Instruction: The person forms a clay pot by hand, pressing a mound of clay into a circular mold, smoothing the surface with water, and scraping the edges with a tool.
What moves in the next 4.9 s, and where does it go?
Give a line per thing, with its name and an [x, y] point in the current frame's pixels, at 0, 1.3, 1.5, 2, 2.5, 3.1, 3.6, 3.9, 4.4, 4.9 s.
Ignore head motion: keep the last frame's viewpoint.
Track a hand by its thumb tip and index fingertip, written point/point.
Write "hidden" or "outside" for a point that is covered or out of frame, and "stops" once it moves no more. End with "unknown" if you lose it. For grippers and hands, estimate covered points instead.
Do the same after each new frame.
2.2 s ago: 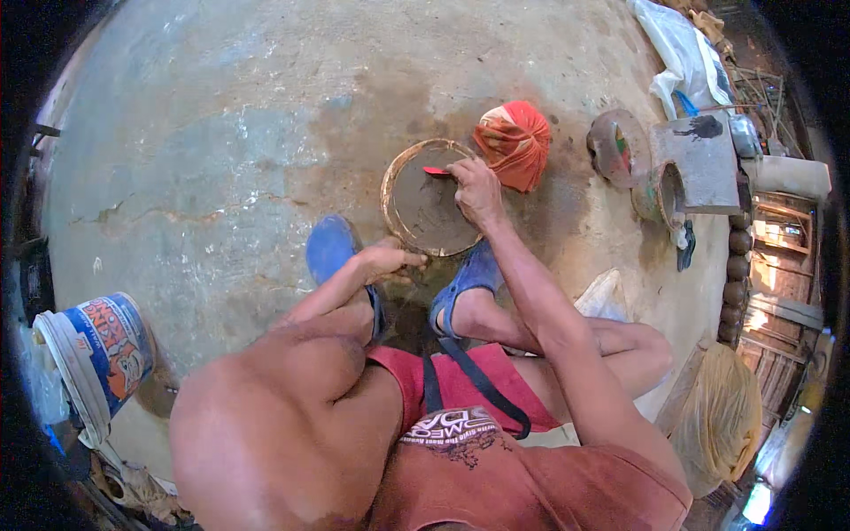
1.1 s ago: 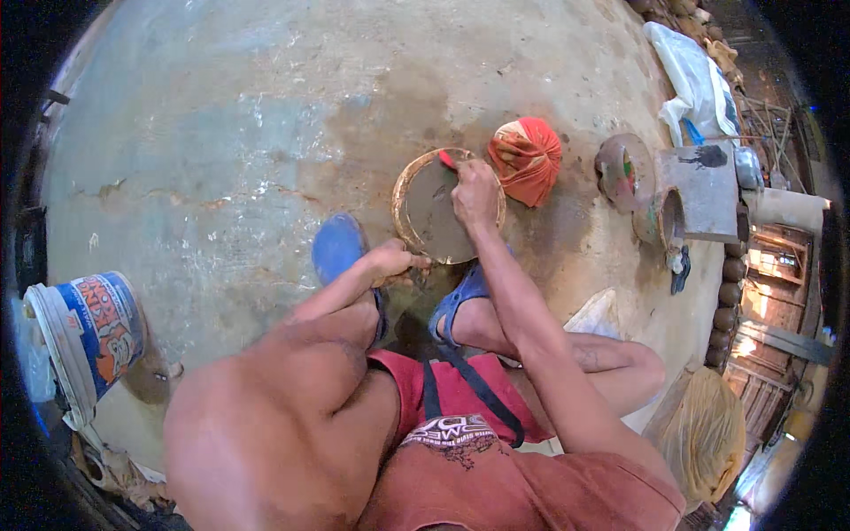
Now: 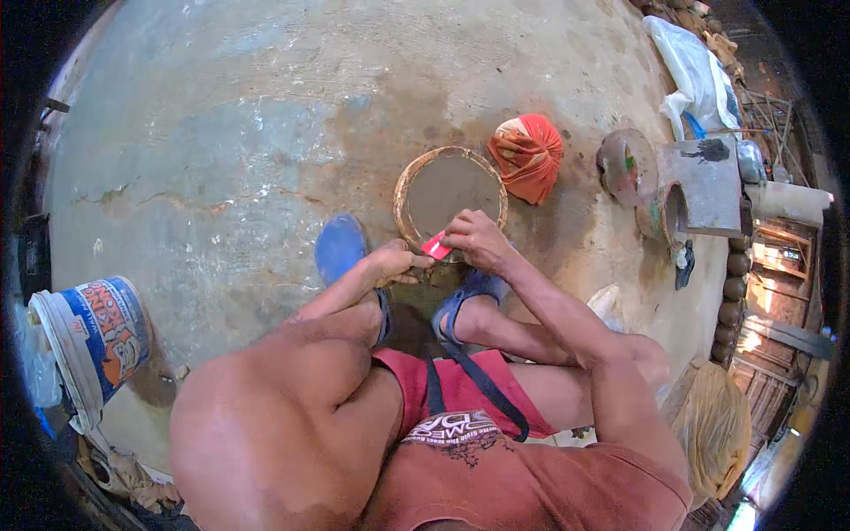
red plastic scraper: [437, 246] [490, 209] [497, 195] [422, 225] [473, 159] [491, 167] [428, 243] [489, 158] [432, 250] [422, 221]
small lump of clay scrapings: [424, 272] [425, 273] [420, 270] [414, 262] [419, 276] [425, 273] [420, 271] [418, 276] [423, 283] [425, 289]
left hand: [434, 260]/[434, 257] [436, 260]/[436, 258] [430, 256]/[427, 260] [425, 247]/[428, 250] [429, 260]/[429, 262] [432, 258]/[433, 258] [426, 268]/[432, 262] [426, 265]/[428, 261] [432, 300]/[440, 299] [427, 299]/[438, 301]
right hand: [460, 243]/[445, 237] [507, 223]/[499, 210] [506, 213]/[504, 206] [435, 250]/[435, 243] [484, 183]/[480, 169] [498, 186]/[493, 177] [445, 249]/[438, 240] [490, 173]/[490, 168] [458, 256]/[440, 244] [441, 233]/[426, 222]

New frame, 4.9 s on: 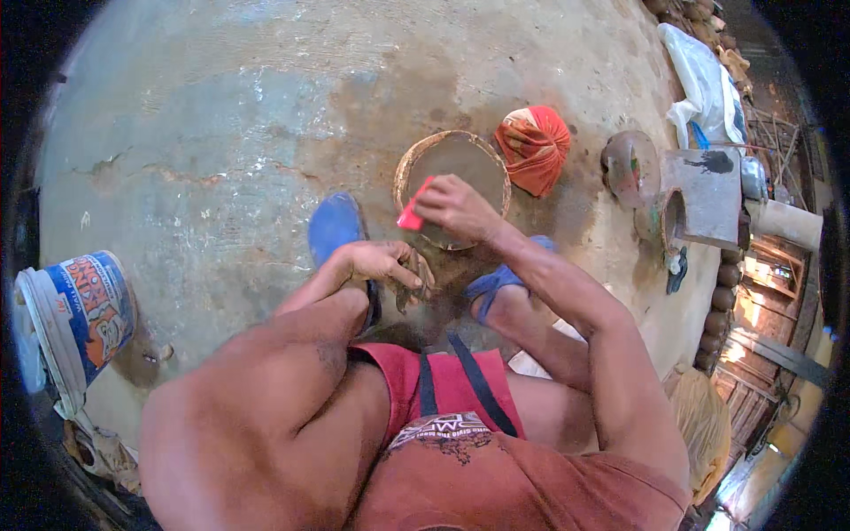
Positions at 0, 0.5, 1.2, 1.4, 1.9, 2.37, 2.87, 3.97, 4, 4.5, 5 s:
red plastic scraper: [417, 206] [483, 159] [456, 245] [472, 173] [461, 247] [435, 157] [471, 146] [403, 223] [392, 220] [476, 148] [473, 235]
small lump of clay scrapings: [417, 276] [410, 275] [410, 262] [412, 256] [413, 258] [417, 257] [418, 259] [397, 249] [391, 245] [402, 251] [413, 261]
left hand: [420, 286]/[430, 289] [418, 286]/[426, 286] [416, 273]/[421, 271] [415, 270]/[415, 269] [420, 269]/[424, 263] [423, 269]/[424, 266] [420, 277]/[422, 272] [409, 251]/[405, 247] [405, 250]/[403, 246] [413, 253]/[414, 251] [415, 273]/[423, 270]
right hand: [436, 219]/[421, 207] [495, 177]/[486, 166] [476, 259]/[468, 242] [485, 200]/[478, 187] [484, 253]/[473, 237] [456, 174]/[450, 163] [487, 165]/[481, 151] [415, 249]/[413, 237] [413, 244]/[410, 233] [472, 169]/[473, 163] [481, 239]/[472, 227]

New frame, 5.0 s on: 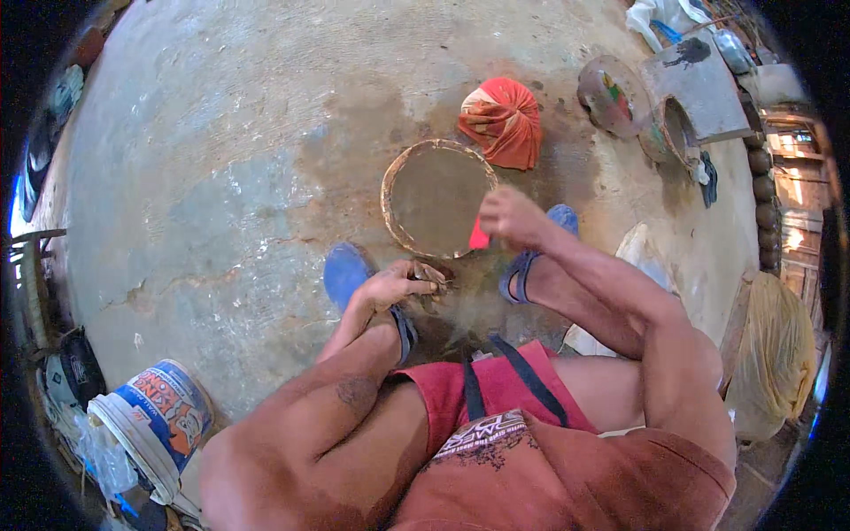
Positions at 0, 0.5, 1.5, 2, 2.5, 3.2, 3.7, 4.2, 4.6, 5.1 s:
red plastic scraper: [481, 232] [463, 253] [529, 181] stops
small lump of clay scrapings: [429, 279] [423, 284] [708, 182] hidden hidden hidden hidden hidden hidden hidden
left hand: [435, 290]/[443, 284] [427, 289]/[435, 282] [403, 158]/[426, 125] [315, 179]/[317, 169] [366, 147]/[360, 143] [405, 161]/[407, 157] [416, 155]/[416, 155] stops
right hand: [488, 233]/[474, 226] [485, 255]/[474, 246] [686, 215]/[722, 176] [692, 363]/[707, 366] [537, 199]/[536, 186] [454, 140]/[454, 150] [444, 148]/[445, 152] stops

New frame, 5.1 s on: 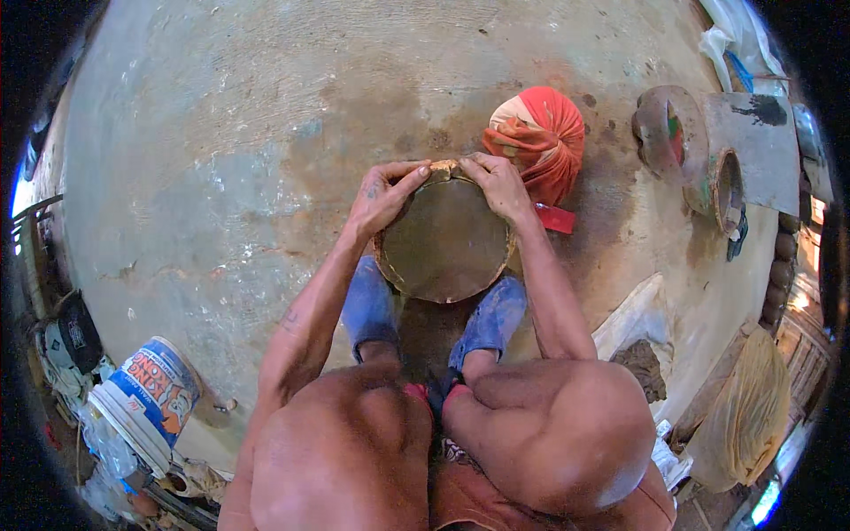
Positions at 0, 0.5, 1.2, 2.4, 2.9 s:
round woven mold filled with clay: [444, 232] [446, 230] [445, 231] [374, 195] [408, 189]
left hand: [426, 170]/[428, 166] [430, 165]/[430, 164] [465, 171]/[460, 170] [294, 168]/[309, 167] [281, 165]/[314, 165]
right hand: [463, 160]/[463, 165] [462, 161]/[462, 161] [485, 148]/[484, 147] [446, 178]/[440, 165] [533, 78]/[518, 79]

